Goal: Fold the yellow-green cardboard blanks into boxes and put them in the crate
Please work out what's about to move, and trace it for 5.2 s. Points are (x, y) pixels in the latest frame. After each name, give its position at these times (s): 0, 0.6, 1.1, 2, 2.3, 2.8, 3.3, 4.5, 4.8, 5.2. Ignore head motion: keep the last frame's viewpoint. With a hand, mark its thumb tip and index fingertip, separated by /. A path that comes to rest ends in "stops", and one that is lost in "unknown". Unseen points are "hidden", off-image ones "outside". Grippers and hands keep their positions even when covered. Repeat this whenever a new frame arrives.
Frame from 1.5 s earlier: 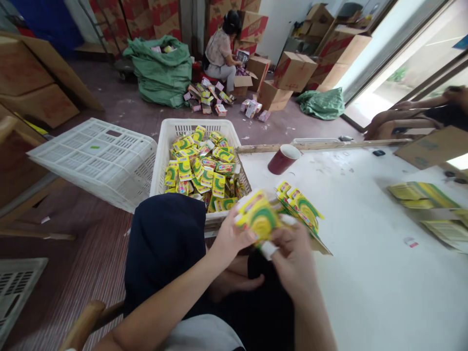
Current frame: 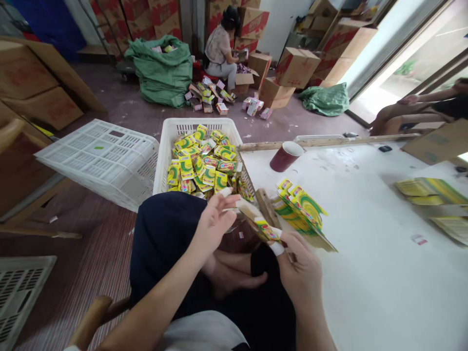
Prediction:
yellow-green cardboard box: (259, 223) (270, 253) (256, 244) (241, 199) (229, 193) (209, 184) stops
yellow-green cardboard box: hidden hidden hidden hidden (306, 207) (325, 204) (229, 222) (265, 247) (261, 244) (248, 237)
left hand: (237, 212)/(236, 196) (253, 269)/(262, 237) (247, 255)/(255, 220) (242, 214)/(225, 183) (240, 205)/(231, 184) (256, 237)/(251, 219) (230, 203)/(235, 209) (253, 263)/(259, 235) (254, 261)/(258, 233) (242, 247)/(246, 225)
right hand: (276, 241)/(266, 236) (263, 239)/(256, 218) (265, 245)/(262, 219) (282, 233)/(297, 213) (314, 222)/(319, 213) (314, 219)/(345, 213) (235, 247)/(241, 227) (262, 240)/(257, 218) (253, 247)/(249, 222) (254, 245)/(262, 217)

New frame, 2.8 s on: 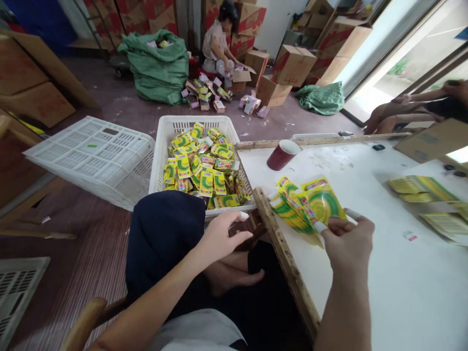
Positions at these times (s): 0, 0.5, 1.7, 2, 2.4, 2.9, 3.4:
yellow-green cardboard box: (322, 203) (227, 221) (263, 246) (259, 242) (246, 236) (256, 235) (208, 175)
left hand: (254, 236)/(249, 217) (228, 202)/(233, 208) (250, 262)/(257, 234) (252, 259)/(256, 232) (240, 246)/(244, 224) (254, 250)/(251, 223) (241, 215)/(231, 190)
right hand: (312, 217)/(341, 212) (233, 246)/(239, 226) (260, 239)/(255, 217) (251, 246)/(247, 221) (252, 244)/(260, 216) (255, 248)/(258, 226) (307, 219)/(310, 207)

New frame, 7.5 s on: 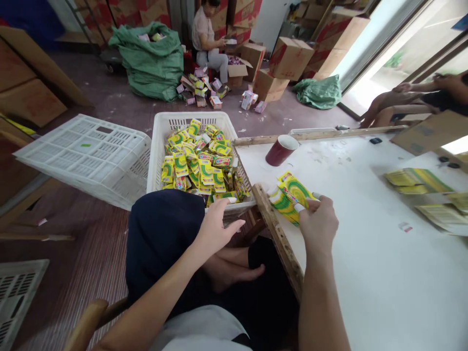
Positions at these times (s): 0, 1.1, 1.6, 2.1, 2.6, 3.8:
yellow-green cardboard box: (296, 191) (244, 220) (261, 224) (266, 237) (247, 230) (212, 190)
left hand: (241, 219)/(235, 202) (238, 206)/(238, 202) (256, 246)/(248, 214) (255, 254)/(257, 231) (248, 243)/(243, 220) (251, 224)/(243, 205)
right hand: (300, 206)/(310, 197) (261, 227)/(257, 223) (270, 227)/(291, 204) (258, 231)/(251, 209) (249, 240)/(253, 212) (303, 207)/(321, 198)

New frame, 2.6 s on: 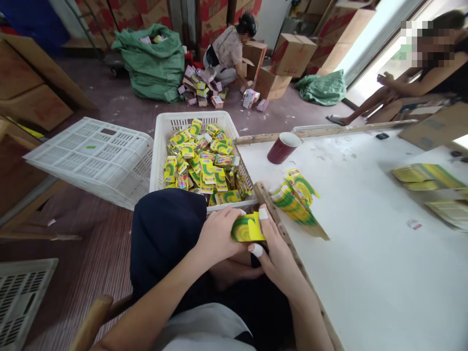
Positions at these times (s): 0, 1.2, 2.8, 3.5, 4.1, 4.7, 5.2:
yellow-green cardboard box: (248, 228) (213, 189) (213, 189) (213, 189) (213, 189) (213, 189) hidden
yellow-green cardboard box: (301, 185) (306, 185) (273, 232) (261, 240) (257, 231) (257, 223) hidden
left hand: (249, 241)/(245, 218) (252, 222)/(244, 203) (265, 254)/(260, 222) (258, 260)/(261, 219) (261, 249)/(251, 220) (253, 231)/(246, 207) (246, 217)/(241, 201)
right hand: (251, 238)/(254, 211) (305, 205)/(323, 196) (268, 222)/(270, 199) (253, 241)/(256, 211) (268, 237)/(266, 212) (261, 232)/(269, 208) (306, 212)/(312, 203)

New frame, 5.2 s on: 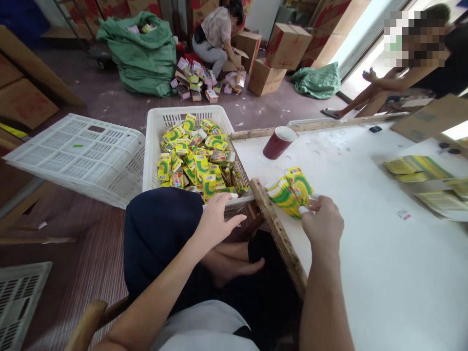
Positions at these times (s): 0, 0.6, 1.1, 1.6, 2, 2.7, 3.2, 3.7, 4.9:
yellow-green cardboard box: (300, 188) (231, 211) (220, 211) (232, 213) (227, 215) (245, 221) (265, 228) (263, 238) (255, 237)
left hand: (242, 215)/(237, 199) (228, 201)/(244, 198) (225, 205)/(240, 206) (224, 207)/(246, 204) (237, 212)/(236, 214) (265, 250)/(240, 179) (261, 253)/(255, 217) (264, 256)/(262, 227) (258, 255)/(258, 224)
right hand: (301, 208)/(307, 198) (237, 244)/(246, 229) (226, 248)/(237, 227) (241, 243)/(246, 215) (235, 241)/(236, 221) (275, 231)/(258, 232) (279, 225)/(269, 204) (266, 228)/(252, 210) (258, 229)/(255, 208)

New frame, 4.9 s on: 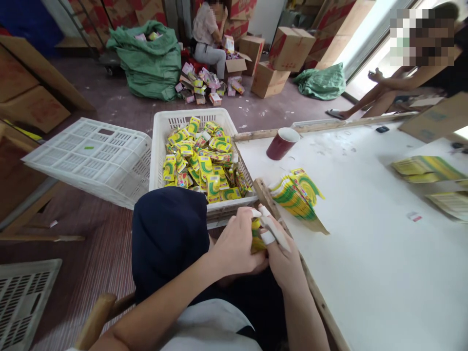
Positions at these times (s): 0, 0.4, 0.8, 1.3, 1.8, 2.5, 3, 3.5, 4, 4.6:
yellow-green cardboard box: (260, 234) (260, 232) (257, 235) (257, 235) (257, 238) (255, 220) (251, 222) (255, 223) (251, 221) (255, 223)
left hand: (262, 252)/(262, 223) (255, 247)/(259, 222) (256, 250)/(256, 225) (257, 253)/(254, 225) (256, 256)/(253, 231) (248, 212)/(235, 205) (249, 213)/(244, 210) (250, 216)/(250, 215) (248, 215)/(248, 216) (250, 218)/(253, 217)
right hand: (263, 226)/(259, 207) (273, 230)/(267, 207) (262, 239)/(258, 211) (263, 245)/(249, 228) (258, 249)/(248, 241) (261, 233)/(261, 224) (257, 240)/(256, 227) (267, 233)/(281, 202) (264, 231)/(271, 201) (274, 227)/(275, 201)

